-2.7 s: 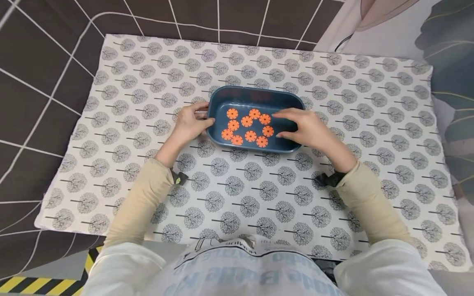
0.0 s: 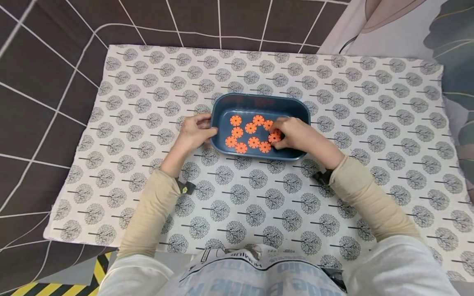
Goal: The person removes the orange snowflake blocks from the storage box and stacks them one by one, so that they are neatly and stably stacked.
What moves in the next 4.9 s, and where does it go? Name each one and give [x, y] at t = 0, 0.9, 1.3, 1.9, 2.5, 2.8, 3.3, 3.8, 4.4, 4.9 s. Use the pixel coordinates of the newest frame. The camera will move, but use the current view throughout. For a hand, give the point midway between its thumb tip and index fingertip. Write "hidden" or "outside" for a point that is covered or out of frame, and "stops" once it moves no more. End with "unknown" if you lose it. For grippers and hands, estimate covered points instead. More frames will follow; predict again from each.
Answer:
orange snowflake block: [274, 138] [311, 123] [325, 128] [317, 138] stops
right hand: [274, 139] [314, 124] [327, 131] [318, 141] [316, 141] [318, 138] [320, 128] [301, 125] [274, 135] [264, 143]

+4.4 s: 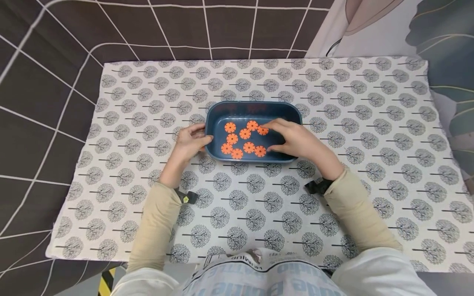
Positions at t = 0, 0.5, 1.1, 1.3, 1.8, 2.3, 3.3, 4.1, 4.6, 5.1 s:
orange snowflake block: [260, 151] [260, 151] [260, 151] [260, 151] [260, 150] [260, 148] [264, 142] [301, 135] [313, 134] [309, 141]
right hand: [268, 139] [259, 148] [261, 152] [262, 153] [261, 153] [260, 151] [265, 142] [304, 137] [316, 136] [311, 143]

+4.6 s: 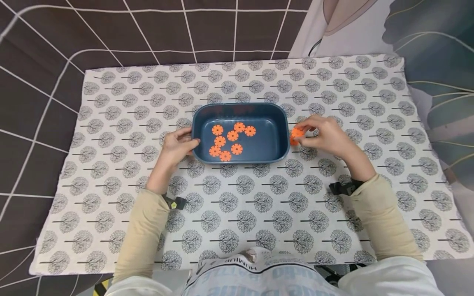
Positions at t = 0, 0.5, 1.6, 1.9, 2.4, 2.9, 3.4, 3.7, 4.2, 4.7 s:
right hand: [301, 134] [297, 141] [296, 141] [295, 141] [295, 141] [297, 131] [287, 112] [269, 114] [253, 125] [252, 129]

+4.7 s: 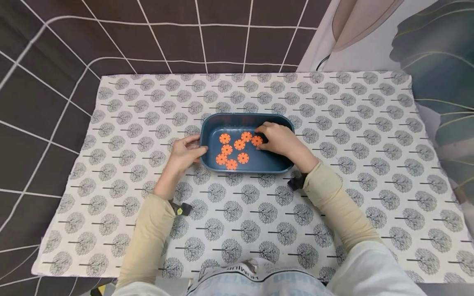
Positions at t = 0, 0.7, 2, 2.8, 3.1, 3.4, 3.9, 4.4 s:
orange snowflake block: [257, 141] [256, 141] [256, 141] [274, 133] [288, 133] [300, 138] [303, 147] [303, 149]
right hand: [258, 139] [257, 141] [256, 144] [274, 135] [288, 135] [301, 140] [304, 149] [302, 151]

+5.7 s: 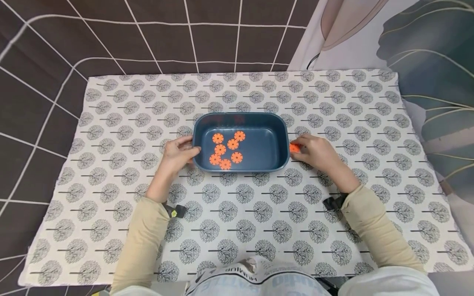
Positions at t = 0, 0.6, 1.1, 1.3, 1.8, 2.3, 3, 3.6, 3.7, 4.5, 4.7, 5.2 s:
right hand: [295, 149] [301, 140] [275, 143] [263, 144] [243, 152] [236, 158] [235, 160] [237, 160] [238, 160] [238, 160] [237, 159] [241, 152]

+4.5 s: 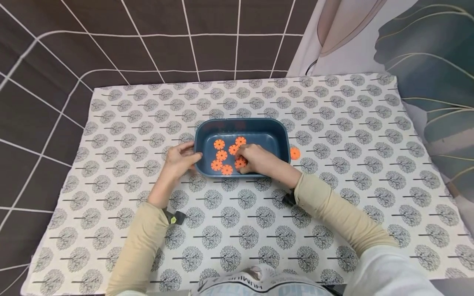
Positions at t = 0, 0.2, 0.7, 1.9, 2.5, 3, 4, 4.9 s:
orange snowflake block: [240, 163] [240, 162] [243, 155] [287, 144] [302, 145] [296, 151] stops
right hand: [239, 166] [238, 165] [242, 157] [288, 145] [304, 147] [297, 153] [295, 155] [297, 145]

